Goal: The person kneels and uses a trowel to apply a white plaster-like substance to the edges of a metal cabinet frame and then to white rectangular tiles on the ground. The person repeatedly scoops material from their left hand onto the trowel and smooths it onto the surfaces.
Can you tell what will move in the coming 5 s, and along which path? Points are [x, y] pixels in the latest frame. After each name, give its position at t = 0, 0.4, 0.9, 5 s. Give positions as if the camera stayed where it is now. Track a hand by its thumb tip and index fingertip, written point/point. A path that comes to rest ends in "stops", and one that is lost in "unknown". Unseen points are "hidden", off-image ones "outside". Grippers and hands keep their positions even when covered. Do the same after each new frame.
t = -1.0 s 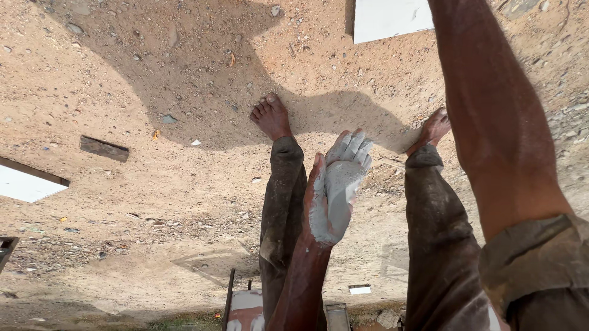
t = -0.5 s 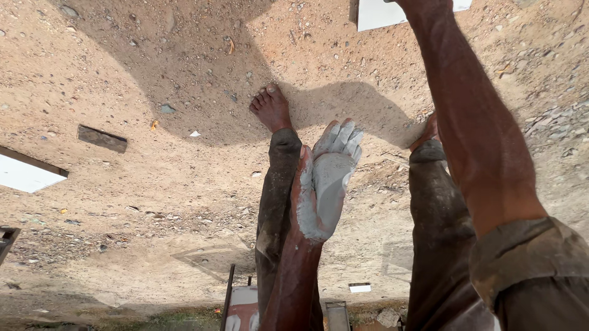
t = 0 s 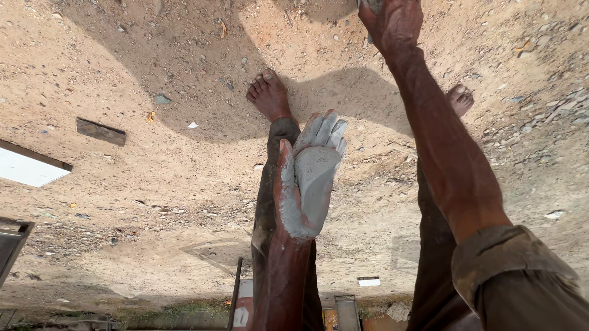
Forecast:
plaster-coated trowel: [371, 6] [360, 26] [353, 30] hidden
left hand: [282, 145]/[317, 122] [269, 149]/[304, 124] [253, 145]/[288, 121] [302, 112]/[340, 89]
right hand: [359, 8]/outside [345, 34]/outside [341, 61]/[371, 19] unknown

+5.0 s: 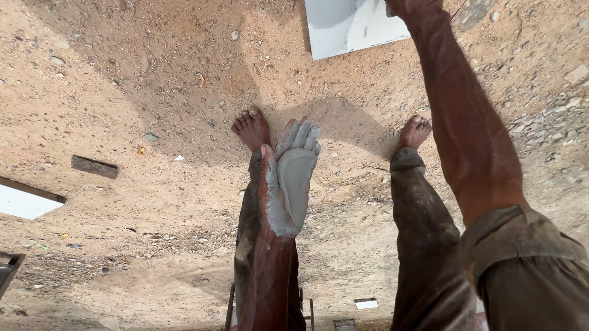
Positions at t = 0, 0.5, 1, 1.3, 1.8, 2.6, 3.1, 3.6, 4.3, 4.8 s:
plaster-coated trowel: hidden [388, 14] [363, 211] [417, 152] [394, 101] [375, 61] [374, 67] [350, 72] [315, 80] [308, 198]
left hand: [262, 154]/[298, 131] [249, 152]/[283, 120] [306, 159]/[335, 146] [297, 155]/[315, 134] [296, 153]/[314, 130] [305, 162]/[320, 141] [298, 166]/[314, 143] [268, 161]/[290, 137] [233, 160]/[252, 133] [267, 150]/[301, 128]

